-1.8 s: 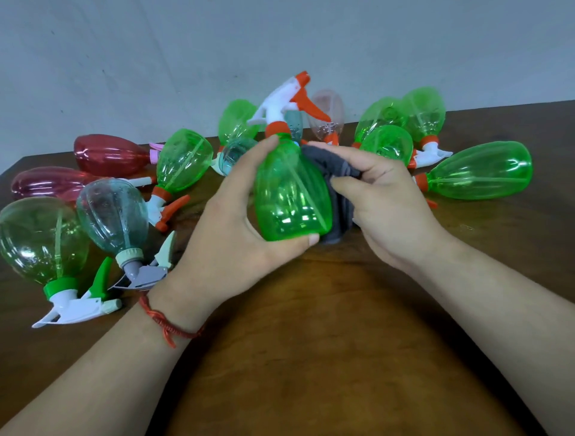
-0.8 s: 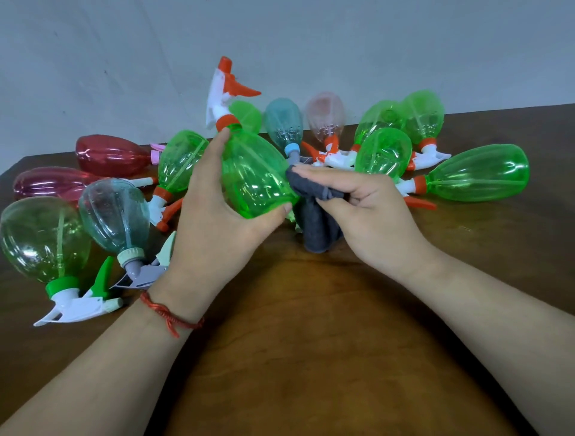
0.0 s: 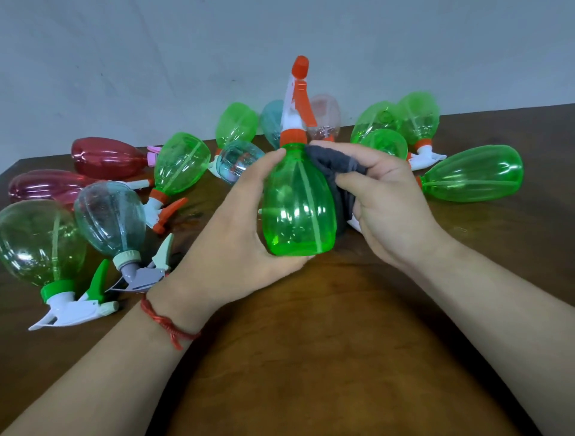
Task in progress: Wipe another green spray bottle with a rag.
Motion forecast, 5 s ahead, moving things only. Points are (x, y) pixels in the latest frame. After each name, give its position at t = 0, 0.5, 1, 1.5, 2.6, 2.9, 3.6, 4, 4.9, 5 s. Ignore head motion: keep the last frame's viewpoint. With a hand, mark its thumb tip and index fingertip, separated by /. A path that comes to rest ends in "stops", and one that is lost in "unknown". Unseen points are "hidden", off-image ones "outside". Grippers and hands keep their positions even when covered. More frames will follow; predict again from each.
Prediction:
green spray bottle with white and orange head: (297, 198) (246, 169) (296, 199) (284, 187) (239, 164) (251, 177) (246, 180) (251, 168) (265, 165) (258, 160)
dark gray rag: (340, 178) (309, 212) (336, 180) (328, 192) (303, 215) (310, 210) (293, 201) (297, 229) (315, 226) (313, 226)
left hand: (318, 251)/(287, 157) (280, 203)/(223, 131) (316, 254)/(288, 155) (310, 238)/(267, 147) (280, 199)/(218, 135) (249, 167)/(233, 140) (245, 163)/(226, 144) (271, 178)/(230, 137) (274, 188)/(244, 129) (269, 182)/(214, 112)
right hand: (334, 182)/(315, 146) (313, 199)/(294, 169) (328, 182)/(308, 148) (322, 188)/(303, 155) (304, 202)/(295, 167) (311, 196)/(299, 163) (302, 196)/(285, 159) (302, 197)/(287, 185) (311, 195)/(281, 193) (311, 190)/(290, 196)

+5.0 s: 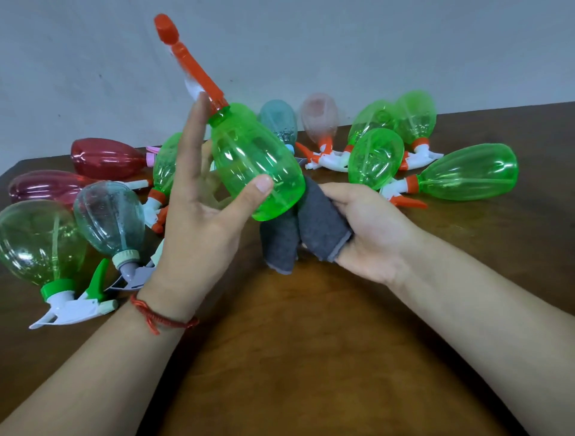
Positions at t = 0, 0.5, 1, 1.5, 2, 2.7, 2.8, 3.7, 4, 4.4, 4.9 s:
green spray bottle with white and orange head: (254, 160) (254, 184) (288, 197) (290, 198) (265, 190) (264, 193) (258, 192) (267, 197) (246, 178) (276, 184) (273, 191)
dark gray rag: (310, 225) (317, 207) (344, 147) (322, 156) (329, 188) (330, 186) (332, 192) (335, 177) (330, 196) (322, 202) (340, 175)
left hand: (265, 181)/(210, 113) (286, 192)/(241, 135) (312, 230)/(286, 159) (313, 229)/(285, 166) (292, 210)/(261, 159) (293, 212)/(263, 159) (289, 208)/(258, 159) (290, 211)/(267, 161) (262, 169)/(233, 138) (245, 165)/(259, 155) (290, 207)/(268, 171)
right hand: (307, 190)/(288, 195) (315, 184)/(310, 171) (362, 155)/(334, 124) (348, 169)/(309, 142) (345, 184)/(307, 172) (343, 168)/(322, 142) (344, 168)/(325, 142) (339, 164)/(321, 143) (331, 182)/(315, 161) (319, 179)/(308, 154) (338, 154)/(346, 139)

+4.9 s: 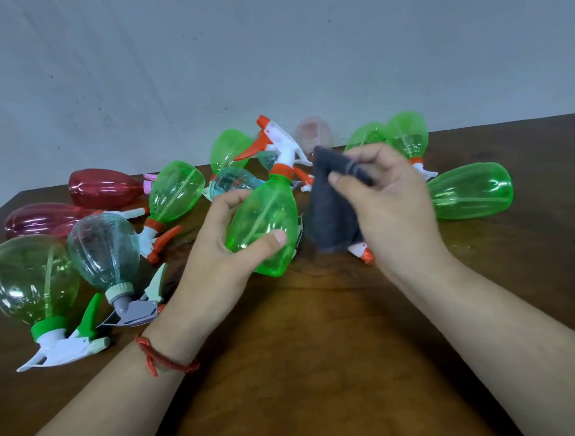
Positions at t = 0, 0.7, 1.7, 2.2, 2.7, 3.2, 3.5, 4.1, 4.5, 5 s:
green spray bottle with white and orange head: (266, 220) (289, 237) (278, 231) (259, 227) (255, 224) (263, 223) (280, 236) (255, 211) (267, 203) (169, 244)
dark gray rag: (332, 202) (322, 171) (358, 195) (339, 199) (330, 208) (325, 212) (347, 171) (324, 228) (315, 245) (238, 286)
left hand: (284, 237)/(261, 200) (309, 262)/(295, 208) (289, 252)/(281, 201) (266, 241)/(257, 192) (271, 239)/(257, 189) (280, 249)/(268, 194) (290, 266)/(288, 208) (269, 227)/(238, 178) (275, 222)/(248, 176) (151, 282)/(103, 216)
right hand: (329, 181)/(336, 167) (336, 199)/(303, 179) (369, 164)/(344, 151) (360, 183)/(329, 161) (354, 186)/(324, 164) (348, 194)/(314, 172) (371, 171)/(349, 137) (334, 201)/(305, 180) (320, 213)/(293, 178) (245, 242)/(176, 199)

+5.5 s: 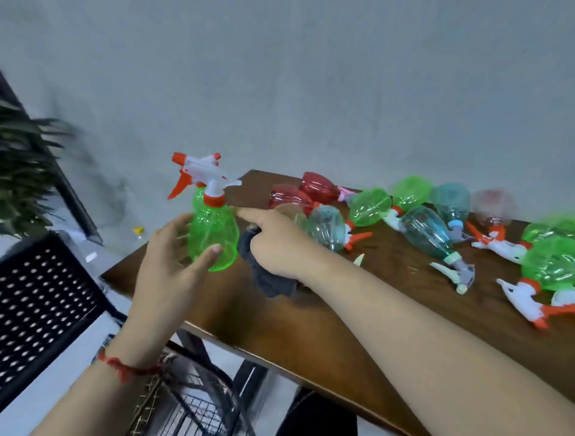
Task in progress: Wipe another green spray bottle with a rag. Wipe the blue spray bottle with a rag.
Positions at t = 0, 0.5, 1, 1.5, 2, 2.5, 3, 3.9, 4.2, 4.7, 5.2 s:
green spray bottle with white and orange head: (213, 232) (185, 229) (206, 211) (222, 197) (225, 204) stops
dark gray rag: (263, 267) (221, 254) (234, 238) (247, 211) (358, 238) (566, 294) (558, 324) (521, 273) (526, 280) (531, 267) (504, 267)
blue spray bottle with gray and mint head: (426, 232) (426, 232) (426, 232) (426, 232) (426, 232) (426, 232) (437, 240) (477, 253) (473, 262) (489, 280) (466, 258)
left hand: (223, 246)/(199, 215) (185, 237)/(165, 218) (203, 219)/(185, 202) (214, 201)/(202, 193) (355, 221)/(345, 227) (450, 251)/(464, 238) (413, 247)/(453, 222) (483, 291)/(470, 224) (475, 297)/(467, 234) (492, 322)/(496, 243) (485, 297)/(469, 227)
right hand: (263, 241)/(238, 214) (207, 230)/(196, 211) (222, 217)/(212, 192) (245, 190)/(236, 175) (353, 216)/(347, 206) (552, 243)/(548, 253) (549, 259)/outside (517, 244)/(513, 238) (531, 251)/(526, 247) (532, 263)/(522, 245) (523, 277)/(497, 257)

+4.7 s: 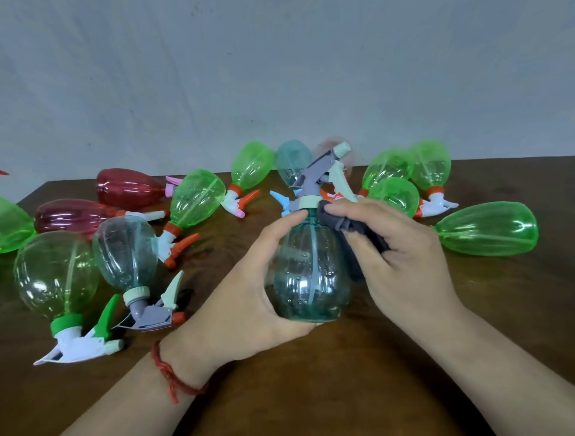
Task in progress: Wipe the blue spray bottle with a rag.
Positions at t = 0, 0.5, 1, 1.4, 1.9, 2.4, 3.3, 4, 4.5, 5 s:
dark gray rag: (349, 234) (320, 246) (332, 249) (347, 236) (325, 256) (327, 258) (341, 240) (342, 248) (342, 245) (323, 264)
blue spray bottle with gray and mint head: (309, 267) (282, 245) (290, 250) (313, 267) (281, 246) (274, 240) (310, 268) (304, 260) (307, 266) (274, 240)
left hand: (323, 319)/(306, 217) (312, 289)/(276, 203) (318, 296)/(287, 207) (329, 326)/(309, 222) (314, 288)/(278, 205) (308, 278)/(268, 202) (325, 317)/(306, 222) (321, 309)/(296, 224) (321, 315)/(304, 220) (308, 280)/(269, 202)
right hand: (350, 228)/(332, 210) (344, 249)/(307, 237) (347, 242)/(314, 227) (346, 232)/(324, 211) (342, 253)/(309, 241) (344, 251)/(308, 236) (345, 237)/(320, 221) (345, 236)/(322, 217) (352, 241)/(324, 220) (321, 255)/(311, 240)

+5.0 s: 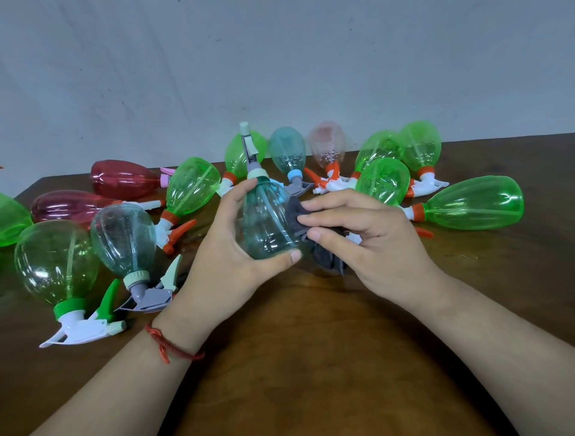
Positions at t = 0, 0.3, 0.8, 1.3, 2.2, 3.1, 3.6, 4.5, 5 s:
dark gray rag: (316, 238) (318, 239) (341, 222) (307, 233) (331, 234) (317, 248) (346, 235) (315, 248) (347, 226)
blue spray bottle with gray and mint head: (269, 219) (272, 221) (304, 246) (272, 225) (286, 225) (258, 214) (306, 249) (266, 219) (307, 247)
left hand: (302, 255)/(262, 182) (307, 256)/(264, 183) (314, 296)/(300, 203) (309, 260)/(268, 187) (305, 266)/(269, 189) (294, 246)/(246, 181) (314, 292)/(295, 210) (298, 253)/(259, 182) (312, 299)/(299, 205)
right hand: (314, 230)/(303, 215) (317, 227)/(306, 215) (334, 202)/(318, 189) (316, 229)/(297, 218) (326, 212)/(312, 197) (315, 235)/(297, 224) (332, 209)/(319, 196) (314, 236)/(295, 227) (338, 203)/(325, 187)

